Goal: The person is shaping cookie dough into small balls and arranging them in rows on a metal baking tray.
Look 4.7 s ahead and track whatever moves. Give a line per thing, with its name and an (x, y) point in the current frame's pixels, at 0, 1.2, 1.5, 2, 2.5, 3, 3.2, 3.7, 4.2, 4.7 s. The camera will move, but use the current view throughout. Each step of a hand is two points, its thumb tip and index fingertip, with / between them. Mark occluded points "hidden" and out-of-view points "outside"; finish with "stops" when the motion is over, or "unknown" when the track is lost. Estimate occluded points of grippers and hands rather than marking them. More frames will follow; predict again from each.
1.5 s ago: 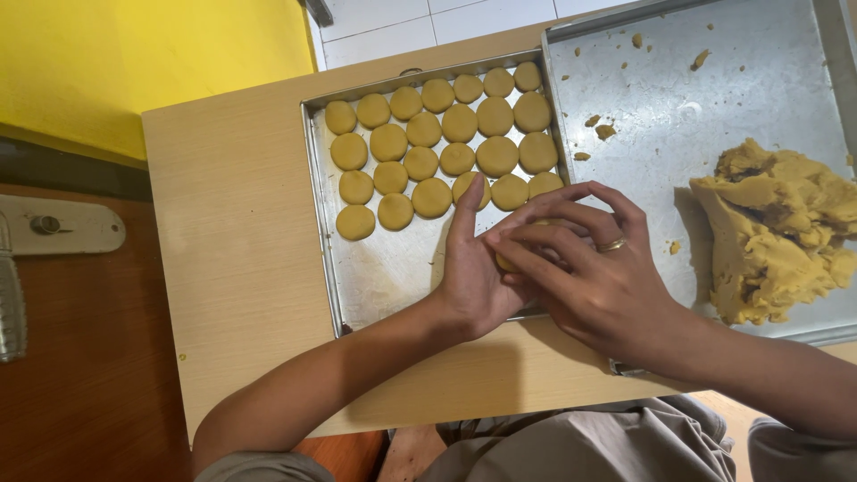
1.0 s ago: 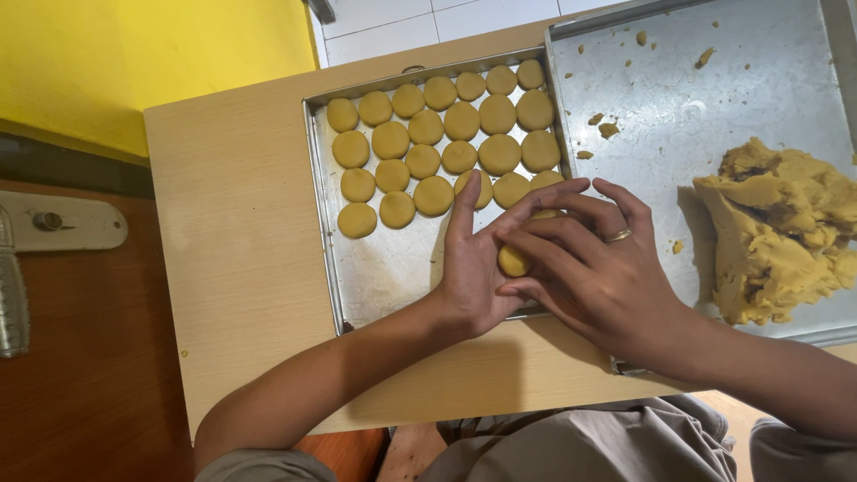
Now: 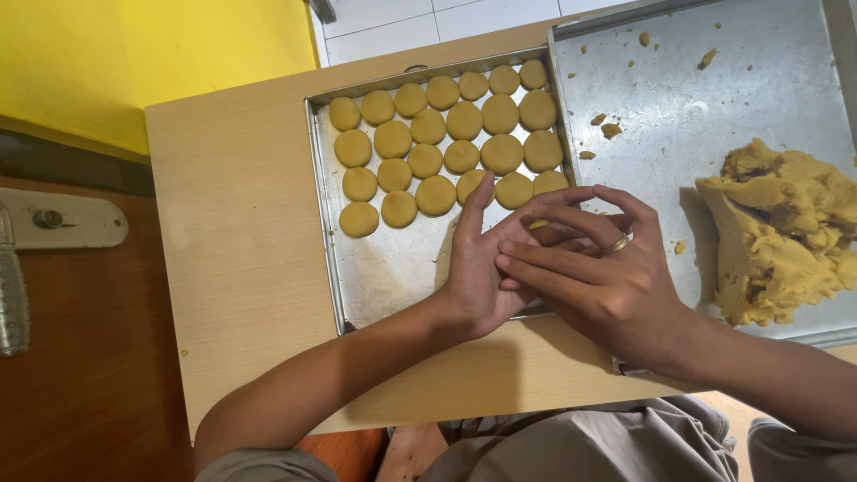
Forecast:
left hand: (492, 170)/(596, 192) (453, 168)/(558, 177) (453, 169)/(558, 176) (454, 170)/(554, 176) (447, 169)/(556, 180) (451, 172)/(562, 178) (449, 172)/(572, 182) (463, 171)/(576, 185) stops
right hand: (521, 280)/(503, 258) (502, 295)/(497, 248) (508, 293)/(505, 236) (506, 301)/(500, 234) (500, 341)/(487, 272) (521, 320)/(511, 254) (503, 344)/(487, 267) (520, 305)/(512, 237) (507, 345)/(488, 271) (506, 321)/(496, 257)

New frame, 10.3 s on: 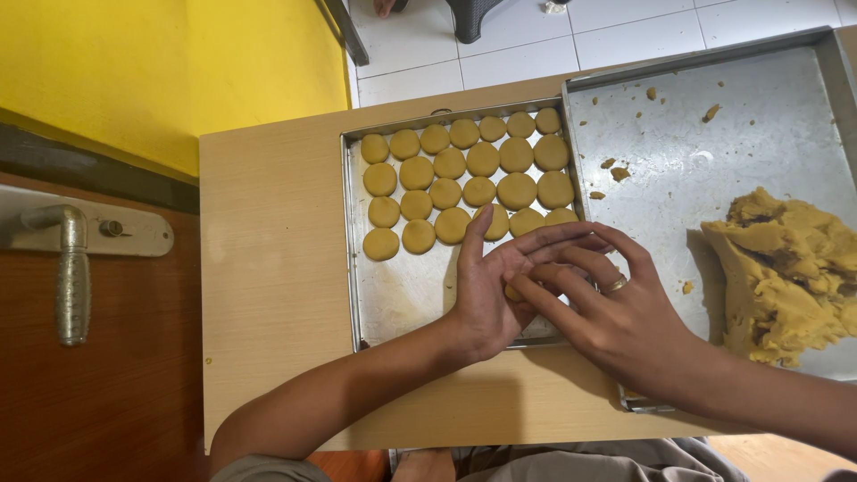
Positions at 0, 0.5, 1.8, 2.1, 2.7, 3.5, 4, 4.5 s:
small yellow dough ball: (518, 289) (520, 292) hidden (519, 287) (527, 294) (527, 281) (526, 272) (526, 286)
left hand: (492, 201)/(592, 230) (492, 203)/(592, 230) (506, 206)/(598, 238) (482, 200)/(586, 226) (479, 199)/(590, 222) (487, 201)/(595, 227) (468, 201)/(585, 220) (468, 199)/(583, 219)
right hand: (545, 288)/(515, 268) (516, 305)/(523, 280) (535, 309)/(507, 291) (509, 334)/(512, 272) (516, 378)/(512, 302) (504, 357)/(512, 268) (526, 357)/(522, 280) (518, 372)/(517, 297)

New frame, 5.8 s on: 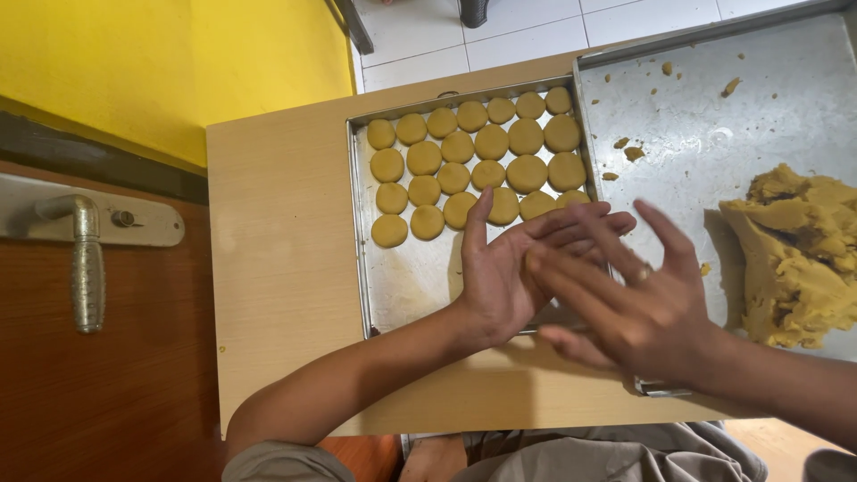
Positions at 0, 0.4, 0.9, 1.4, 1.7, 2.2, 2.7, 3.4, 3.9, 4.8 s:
right hand: (530, 340)/(530, 268) (520, 336)/(525, 249) (529, 356)/(528, 281) (514, 340)/(513, 269) (532, 292)/(515, 253) (537, 282)/(528, 270) (529, 298)/(514, 264) (516, 302)/(526, 260) (524, 289)/(537, 258) (565, 269)/(518, 249)

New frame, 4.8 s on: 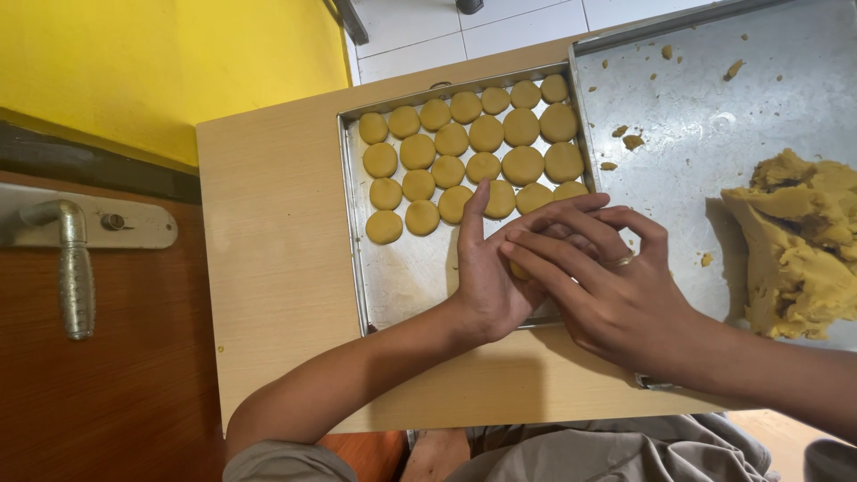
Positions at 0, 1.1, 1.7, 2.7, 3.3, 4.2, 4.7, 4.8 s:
small yellow dough ball: (522, 268) hidden hidden hidden hidden (554, 197) (495, 228) (496, 228)
left hand: (488, 176)/(603, 203) (464, 172)/(590, 174) (455, 176)/(597, 178) (501, 248)/(476, 159) (444, 178)/(571, 169) (522, 237)/(558, 221) (575, 358)/(619, 359) (579, 358)/(621, 361)
right hand: (561, 265)/(511, 245) (491, 386)/(460, 229) (485, 376)/(440, 236) (488, 289)/(446, 175) (462, 302)/(431, 195) (553, 213)/(557, 178) (487, 232)/(491, 219) (488, 230)/(488, 214)

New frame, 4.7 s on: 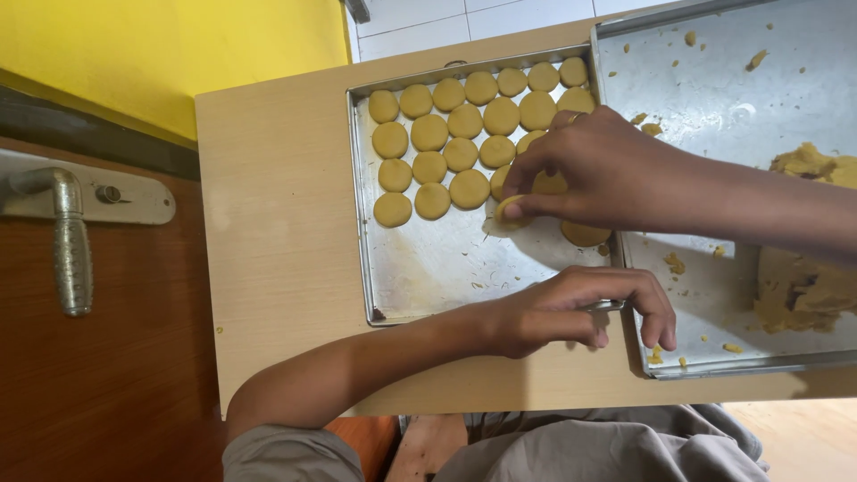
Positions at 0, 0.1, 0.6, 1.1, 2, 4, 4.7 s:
small yellow dough ball: (514, 212) (514, 213) (539, 225) (540, 225) hidden hidden hidden
left hand: (602, 344)/(646, 346) (607, 345)/(647, 348) (618, 345)/(655, 350) (616, 343)/(661, 344) (622, 341)/(660, 346) (505, 207)/(567, 256) (510, 200)/(571, 250)
right hand: (507, 216)/(510, 202) (507, 214)/(506, 198) (546, 215)/(542, 209) (603, 199)/(541, 205) (569, 237)/(545, 235) (833, 215)/(793, 159) (808, 207)/(783, 187)

